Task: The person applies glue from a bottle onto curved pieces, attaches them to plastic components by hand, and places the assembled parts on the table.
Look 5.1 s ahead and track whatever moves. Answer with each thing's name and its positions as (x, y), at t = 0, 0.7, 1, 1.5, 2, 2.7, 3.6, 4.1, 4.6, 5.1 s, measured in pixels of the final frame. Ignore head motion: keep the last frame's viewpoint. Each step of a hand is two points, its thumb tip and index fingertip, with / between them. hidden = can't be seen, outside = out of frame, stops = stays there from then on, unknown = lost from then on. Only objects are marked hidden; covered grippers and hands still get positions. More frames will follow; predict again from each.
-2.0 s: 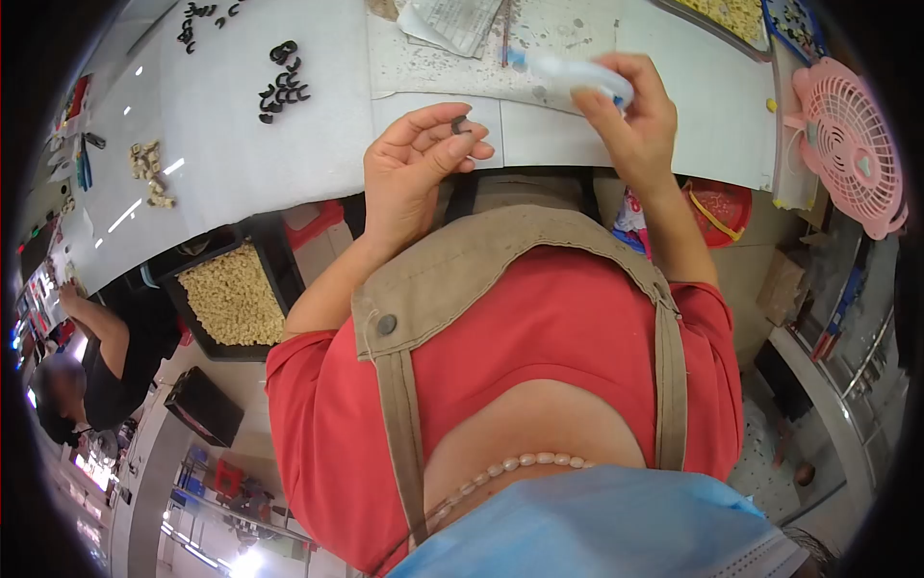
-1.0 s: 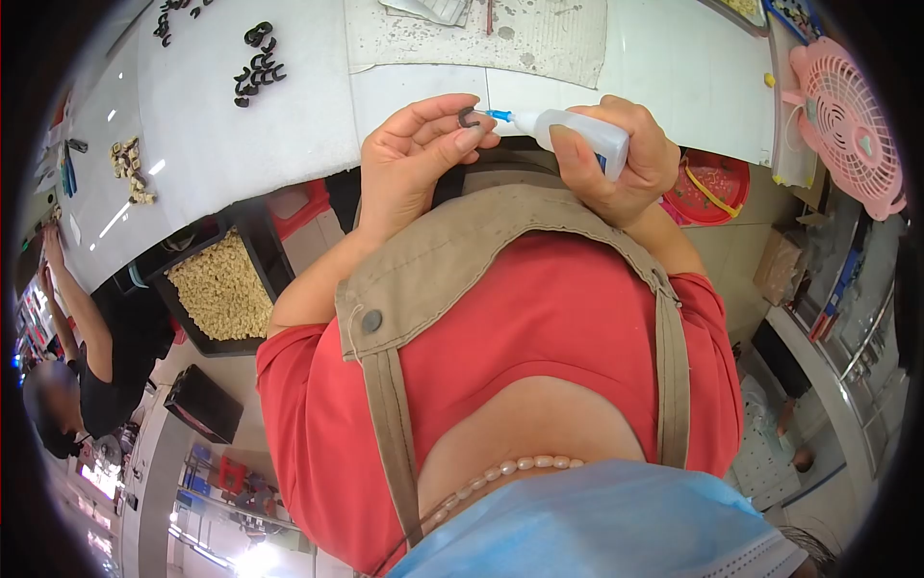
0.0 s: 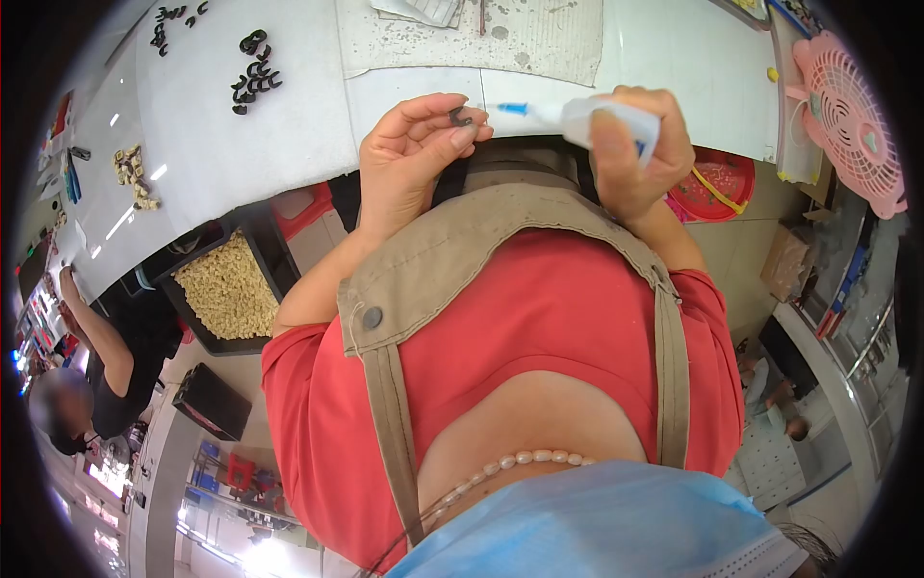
glue bottle with blue nozzle: (602, 124) outside outside outside outside outside outside outside outside (601, 123)
black curved piece: (456, 116) (446, 101) (475, 98) (491, 100) (469, 155) (539, 118) hidden hidden hidden hidden
cream plastic component: hidden hidden hidden (507, 101) (486, 155) (539, 130) hidden hidden hidden hidden
black curved piece: hidden hidden hidden hidden hidden hidden hidden (238, 44) (353, 78) (466, 114)
left hand: (466, 132)/(455, 98) (446, 119)/(455, 86) (476, 117)/(477, 83) (482, 104)/(499, 84) (459, 165)/(467, 128) (508, 116)/(557, 122) (142, 185)/(132, 189) (228, 55)/(225, 43) (343, 95)/(347, 67) (471, 131)/(466, 98)
right hand: (585, 113)/(605, 104) outside unknown

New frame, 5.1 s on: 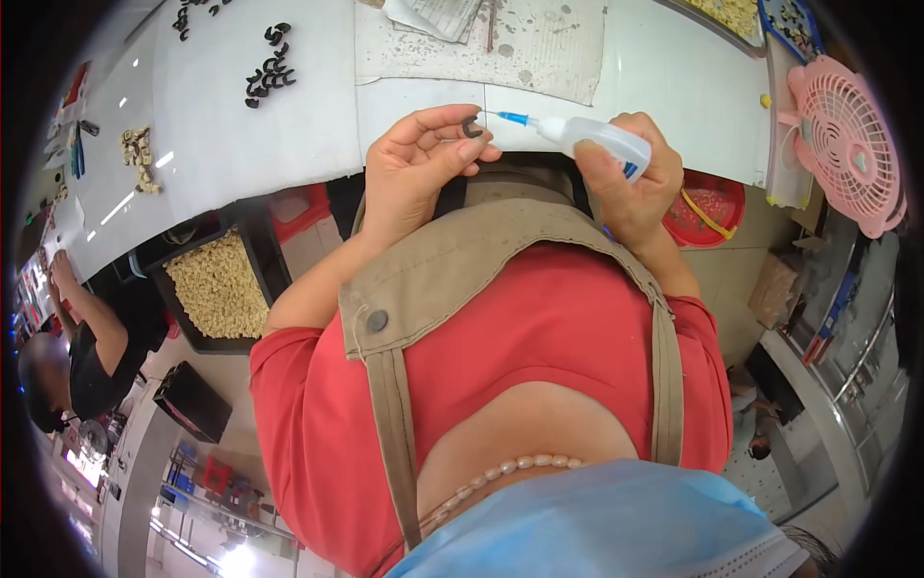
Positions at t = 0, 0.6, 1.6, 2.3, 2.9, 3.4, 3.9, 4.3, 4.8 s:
glue bottle with blue nozzle: (595, 140) (558, 161) (575, 172) outside stops
black curved piece: (469, 126) (457, 135) (469, 139) (382, 88) (476, 95) (492, 113) (489, 126) (496, 132) (506, 155)
cream plastic component: hidden hidden hidden hidden outside (538, 121) (501, 120) (503, 126) (517, 151)
left hand: (473, 141)/(471, 110) (460, 152)/(461, 120) (476, 157)/(469, 122) (374, 109)/(395, 70) (466, 108)/(482, 85) (482, 124)/(498, 104) (467, 138)/(508, 115) (481, 138)/(512, 125) (500, 154)/(516, 134)
right hand: (572, 149)/(597, 148) (522, 169)/(561, 169) (549, 176)/(584, 181) outside outside (522, 134)/(545, 108) (486, 155)/(503, 110) (495, 169)/(496, 116) (518, 160)/(516, 131)

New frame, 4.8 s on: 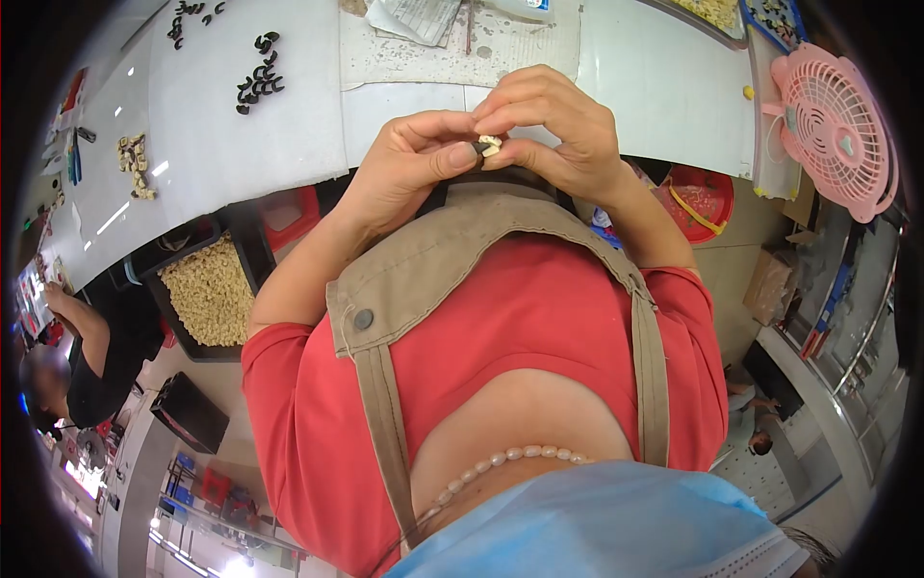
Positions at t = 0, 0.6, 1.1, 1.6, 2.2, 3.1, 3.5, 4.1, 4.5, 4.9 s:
glue bottle with blue nozzle: (520, 6) (520, 6) (520, 6) (520, 6) (520, 6) (520, 6) (520, 6) (520, 19) (542, 9) (575, 55)
black curved piece: (481, 149) (478, 156) (486, 121) (482, 120) hidden hidden hidden hidden hidden hidden
cream plastic component: (491, 144) (484, 155) (487, 129) (482, 127) hidden hidden hidden hidden hidden hidden
black curved piece: hidden hidden hidden hidden hidden hidden (205, 79) (210, 99) (206, 95) (351, 103)
left hand: (474, 148)/(490, 128) (478, 171)/(490, 146) (466, 118)/(503, 134) (459, 114)/(502, 126) (144, 167)/(137, 160) (213, 69)/(214, 67) (207, 86)/(198, 75) (203, 90)/(199, 89) (209, 102)/(199, 93) (362, 112)/(354, 83)
right hand: (492, 153)/(488, 124) (484, 161)/(486, 139) (509, 142)/(509, 113) (512, 132)/(508, 105) (471, 101)/(480, 46) (546, 5)/outside outside (518, 33)/(520, 6) (528, 20)/(533, 1) (572, 50)/(566, 46)

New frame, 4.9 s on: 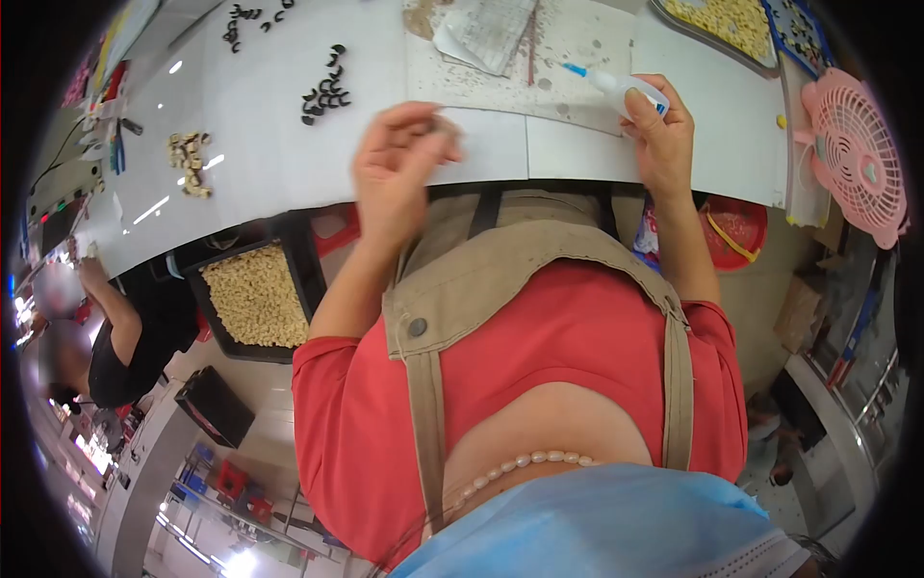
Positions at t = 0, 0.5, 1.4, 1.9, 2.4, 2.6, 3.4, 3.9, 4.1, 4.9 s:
glue bottle with blue nozzle: (630, 92) (619, 183) (609, 185) (614, 194) (621, 182) (612, 170) (583, 48) stops
black curved piece: (429, 127) (517, 160) (524, 162) (522, 161) (517, 154) (513, 148) (493, 122) (523, 120) (512, 118) (543, 133)
left hand: (440, 137)/(431, 108) (526, 174)/(523, 145) (532, 175)/(529, 149) (529, 177)/(527, 146) (525, 171)/(522, 141) (519, 161)/(517, 135) (489, 136)/(503, 114) (519, 131)/(529, 113) (510, 132)/(521, 112) (535, 141)/(547, 127)
right hand: (630, 91)/(623, 85) (602, 177)/(625, 173) (587, 180)/(616, 179) (590, 187)/(616, 186) (597, 172)/(624, 175) (589, 157)/(611, 159) outside outside outside (573, 148)/(571, 120)

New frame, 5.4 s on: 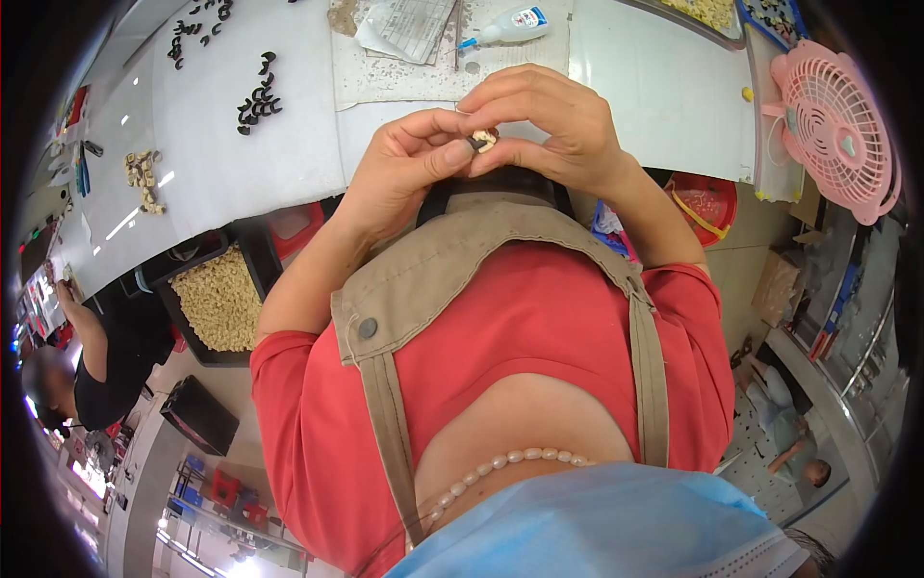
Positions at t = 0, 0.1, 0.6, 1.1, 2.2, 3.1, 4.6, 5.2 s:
glue bottle with blue nozzle: (514, 26) (514, 26) (514, 26) (514, 26) (514, 26) (556, 92) (539, 152) (543, 160)
black curved piece: (475, 143) (476, 152) (448, 134) (470, 102) hidden hidden hidden hidden
cream plastic component: (485, 139) (487, 150) (452, 139) (469, 110) hidden hidden hidden hidden
black curved piece: hidden hidden hidden hidden (240, 124) (447, 124) (440, 139) (440, 139)
left hand: (462, 145)/(479, 129) (460, 158)/(475, 136) (435, 143)/(462, 120) (446, 99)/(490, 106) (239, 133)/(231, 131) (439, 136)/(447, 112) (445, 155)/(446, 123) (445, 153)/(444, 125)
right hand: (480, 158)/(484, 123) (483, 169)/(487, 134) (449, 158)/(450, 114) (494, 122)/(495, 84) (487, 98)/(488, 74) (552, 98)/(555, 88) (512, 144)/(540, 143) (513, 153)/(545, 152)

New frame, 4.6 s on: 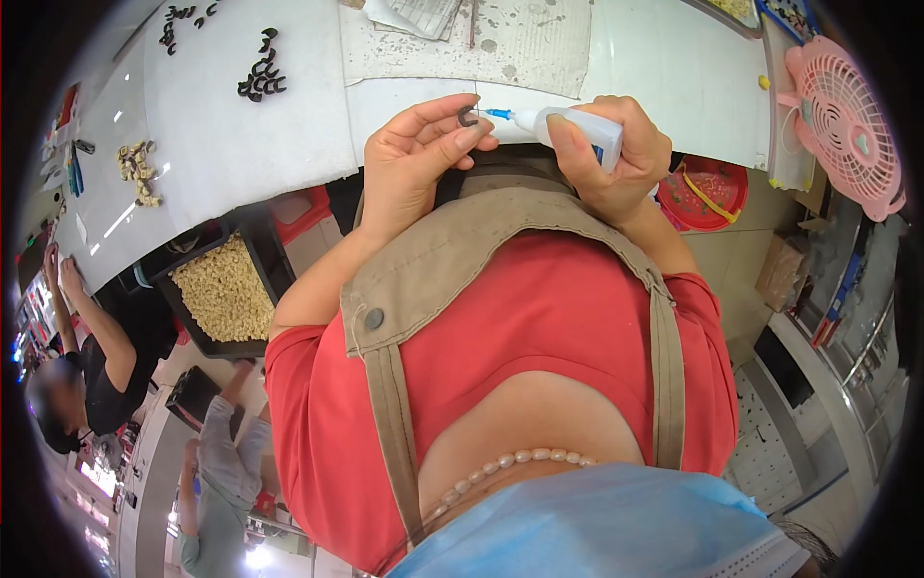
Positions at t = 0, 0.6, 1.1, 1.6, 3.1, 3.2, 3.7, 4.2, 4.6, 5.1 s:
glue bottle with blue nozzle: (573, 131) (578, 141) (522, 0) outside stops
black curved piece: (465, 116) (465, 115) (455, 101) (455, 93) (470, 87) (479, 89) (504, 117) (521, 137) (528, 102) (501, 86)
cream plastic component: hidden hidden hidden hidden (533, 84) (533, 95) (513, 118) (528, 142) (530, 110) (502, 94)
left hand: (471, 132)/(470, 98) (471, 130)/(467, 100) (457, 122)/(462, 86) (459, 111)/(461, 78) (469, 105)/(477, 75) (476, 105)/(487, 77) (494, 122)/(512, 102) (501, 148)/(516, 117) (509, 95)/(545, 100) (477, 90)/(519, 93)
right hand: (548, 122)/(577, 123) (549, 132)/(582, 133) outside outside (529, 103)/(519, 67) (535, 100)/(527, 73) (520, 125)/(510, 102) (529, 151)/(528, 127) (531, 118)/(548, 76) (518, 98)/(520, 66)

